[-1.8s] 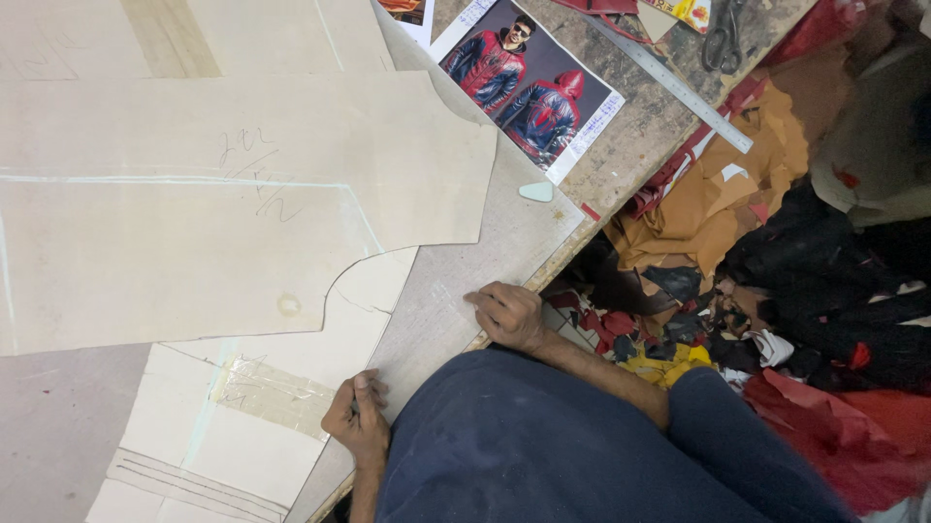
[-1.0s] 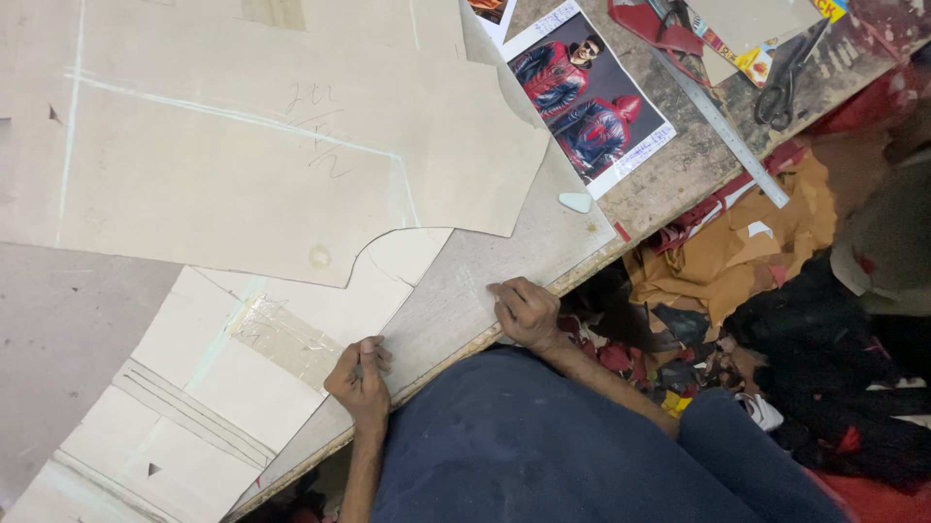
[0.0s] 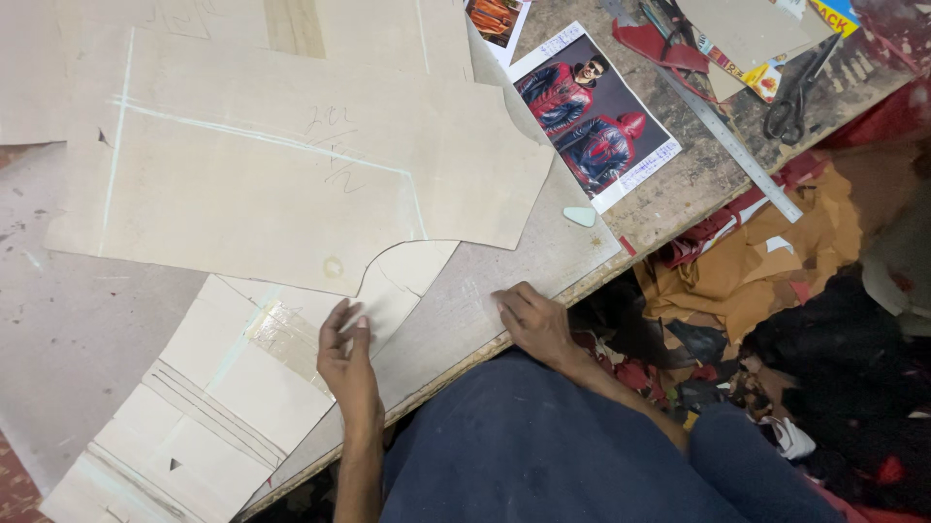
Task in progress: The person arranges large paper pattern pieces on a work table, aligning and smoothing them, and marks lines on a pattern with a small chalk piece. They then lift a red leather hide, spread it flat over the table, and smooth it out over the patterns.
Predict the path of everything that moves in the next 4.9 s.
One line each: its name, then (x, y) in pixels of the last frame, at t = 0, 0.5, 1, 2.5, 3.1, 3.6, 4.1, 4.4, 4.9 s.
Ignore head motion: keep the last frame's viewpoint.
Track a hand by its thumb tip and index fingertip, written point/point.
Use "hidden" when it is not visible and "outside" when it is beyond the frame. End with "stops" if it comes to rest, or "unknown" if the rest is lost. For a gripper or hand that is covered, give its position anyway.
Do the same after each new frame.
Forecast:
large bodice pattern piece with chalk lines: (298, 163) (298, 163) (302, 169) (307, 148) (309, 155) (306, 151) (299, 155) (299, 153) (302, 134)
left hand: (354, 322)/(346, 300) (361, 299)/(335, 295) (543, 279)/(542, 267) (554, 235)/(546, 229) (548, 240)/(542, 233) (545, 236)/(538, 229) (546, 239)/(541, 230) (543, 250)/(534, 237) (542, 249)/(528, 235)
right hand: (507, 305)/(498, 292) (533, 240)/(526, 226) (497, 196)/(485, 195) (500, 179)/(491, 190) (500, 169)/(488, 175) (496, 165)/(485, 157) (492, 173)/(483, 168) (489, 190)/(477, 182) (494, 187)/(480, 185)

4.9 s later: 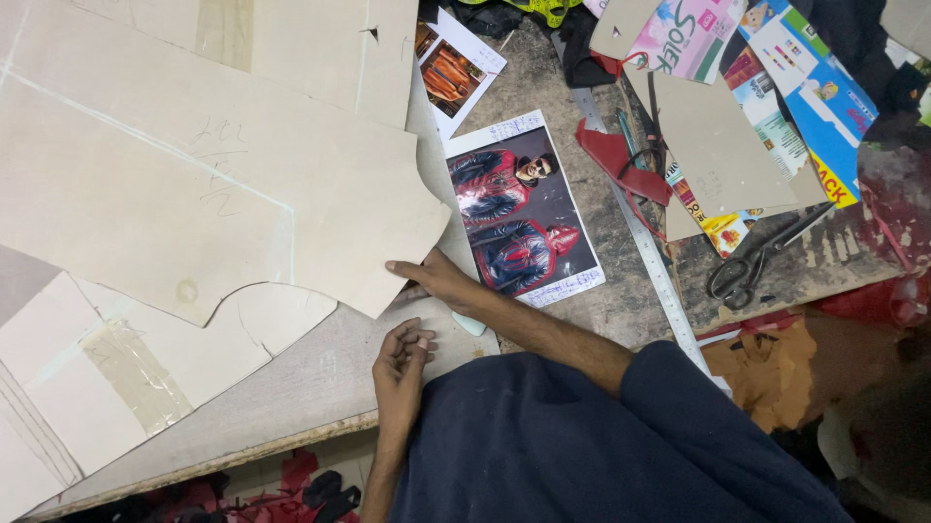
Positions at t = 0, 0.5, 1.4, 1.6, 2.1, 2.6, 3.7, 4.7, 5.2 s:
large bodice pattern piece with chalk lines: (189, 160) (185, 169) (185, 169) (185, 169) (160, 164) (180, 116) (178, 18) (296, 6) (265, 11)
large bodice pattern piece with brown tape: (262, 36) (262, 36) (262, 36) (262, 36) (262, 36) (262, 36) (307, 116) (447, 121) (451, 138)
left hand: (422, 343)/(418, 321) (403, 331)/(395, 312) (416, 336)/(414, 316) (414, 341)/(412, 317) outside/(526, 435) (508, 403)/(518, 364) (490, 368)/(493, 336) (502, 383)/(508, 352) (492, 392)/(498, 361)
right hand: (390, 265)/(390, 251) (443, 279)/(435, 258) (517, 271)/(533, 229) (468, 262)/(478, 218) (388, 203)/(396, 178) (395, 132)/(397, 118) (367, 11)/outside (510, 23)/(509, 10) (486, 46)/(484, 40)

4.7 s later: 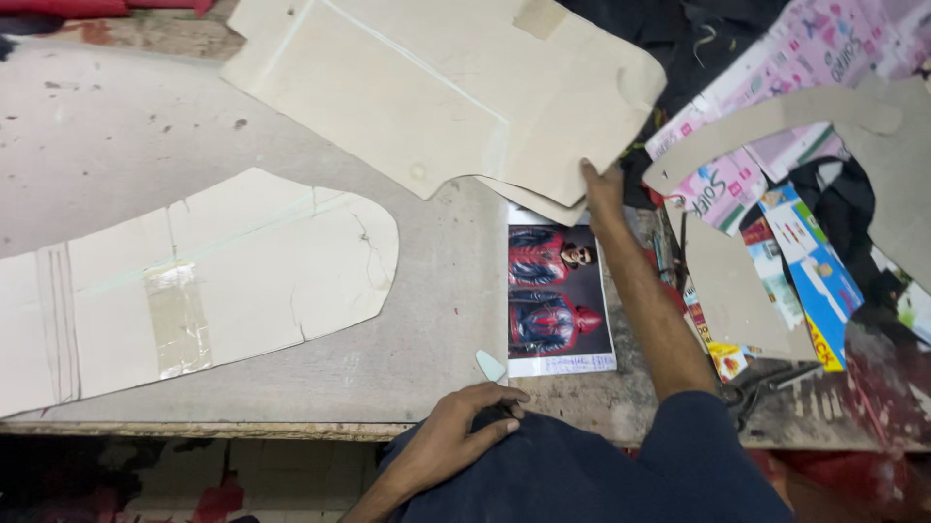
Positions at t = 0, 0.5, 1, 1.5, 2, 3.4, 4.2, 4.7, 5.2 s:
large bodice pattern piece with chalk lines: (436, 87) (419, 83) (424, 84) (417, 89) (415, 94) (411, 100) (462, 87) hidden hidden
large bodice pattern piece with brown tape: (531, 196) (542, 207) (536, 205) (529, 27) (528, 28) (513, 58) (551, 186) hidden hidden
sleeve pattern piece: (160, 298) (160, 298) (160, 298) (160, 298) (160, 298) (160, 298) (160, 298) (134, 299) (144, 295)
left hand: (513, 427)/(524, 402) (500, 434)/(511, 408) (503, 434)/(513, 409) (508, 424)/(517, 399) (509, 424)/(518, 397) (185, 386)/(182, 384) (196, 355)/(209, 350) (217, 347)/(192, 360) (231, 349)/(195, 352)
right hand: (586, 148)/(586, 140) (564, 158)/(561, 154) (561, 163)/(560, 160) (564, 161)/(565, 156) (560, 158)/(570, 146) (548, 164)/(549, 152) (607, 160)/(626, 142) unknown

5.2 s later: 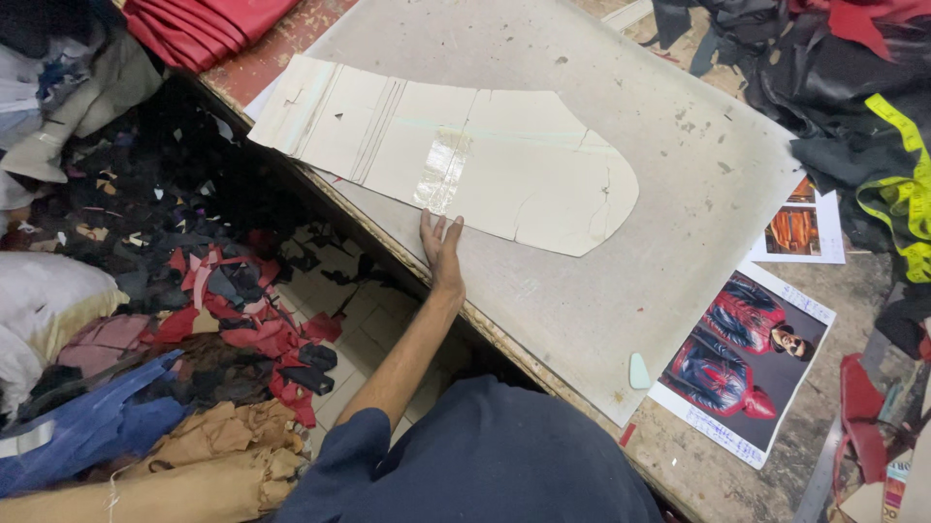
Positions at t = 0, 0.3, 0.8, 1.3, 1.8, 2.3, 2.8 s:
sleeve pattern piece: (433, 148) (433, 149) (433, 149) (427, 136) (554, 67) (840, 323) outside
left hand: (459, 222)/(427, 209) (453, 228)/(426, 212) (406, 226)/(412, 217) (432, 186)/(422, 169) (544, 157)/(529, 125) unknown
right hand: (928, 456)/outside (838, 461)/(864, 452) (647, 380)/(651, 359) (613, 329)/(626, 312) (624, 413)/(638, 393) outside outside

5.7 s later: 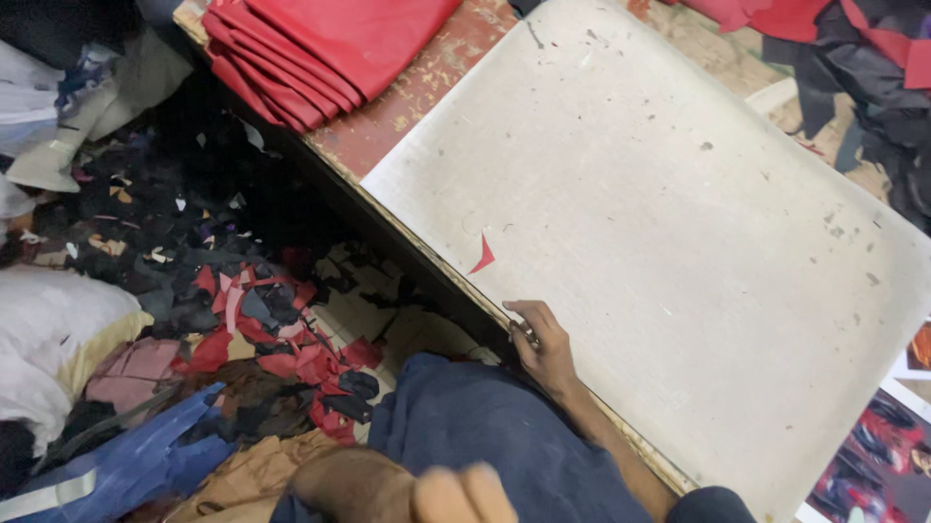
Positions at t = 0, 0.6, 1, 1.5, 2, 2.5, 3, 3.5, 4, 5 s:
stack of red leather hides: (320, 51) (320, 51) outside outside (461, 119) (465, 116) (466, 100) (461, 38) (620, 255) (601, 215)
left hand: (457, 494)/(446, 426) (288, 90)/(255, 86) (298, 65)/(289, 62) (390, 28)/(387, 21) (445, 260)/(478, 215) (414, 223)/(443, 193) (417, 224)/(447, 201) (415, 130)/(427, 99) (508, 293)/(569, 269) (487, 169)/(499, 173)
right hand: (513, 327)/(507, 305) (318, 107)/(322, 41) (339, 98)/(345, 56) (411, 92)/(423, 51) (497, 274)/(496, 259) (483, 262)/(482, 256) (504, 223)/(505, 220) (542, 142)/(554, 121) (741, 341)/(796, 347) (599, 308)/(649, 311)

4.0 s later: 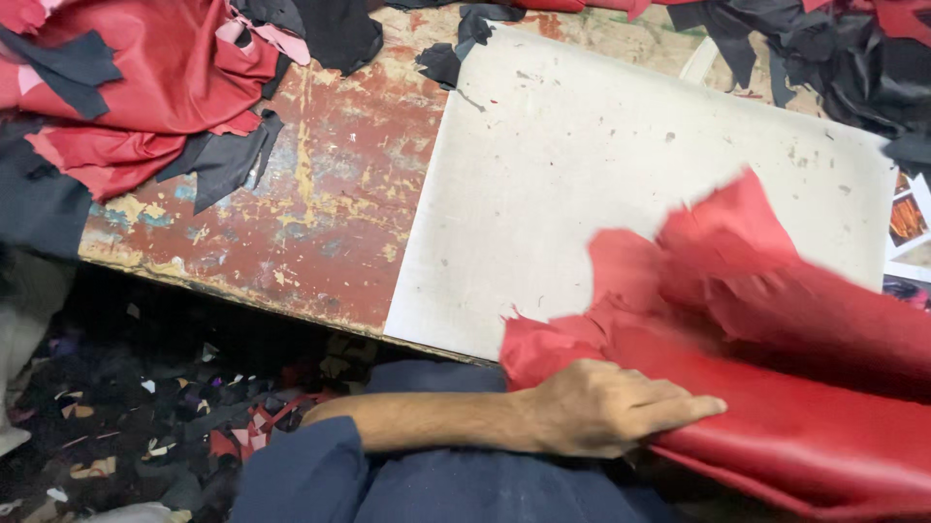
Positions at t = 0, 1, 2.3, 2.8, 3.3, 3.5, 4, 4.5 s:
stack of red leather hides: (756, 363) (648, 267) (718, 292) (237, 106) (187, 146) stops
single red leather hide: hidden hidden hidden (301, 108) (301, 108) (295, 137) (365, 116) (693, 248)
left hand: (652, 426)/(713, 393) (493, 247)/(499, 240) (579, 329)/(619, 319) (124, 188)/(50, 156) (248, 202)/(229, 173) (242, 238)/(217, 210) (419, 225)/(416, 188) (472, 213)/(490, 190)
right hand: (861, 364)/(896, 340) (647, 319)/(690, 300) (633, 227)/(666, 185) (271, 246)/(269, 188) (433, 237)/(462, 191) (452, 235)/(483, 214) (573, 88)/(551, 74) (869, 355)/(868, 336)

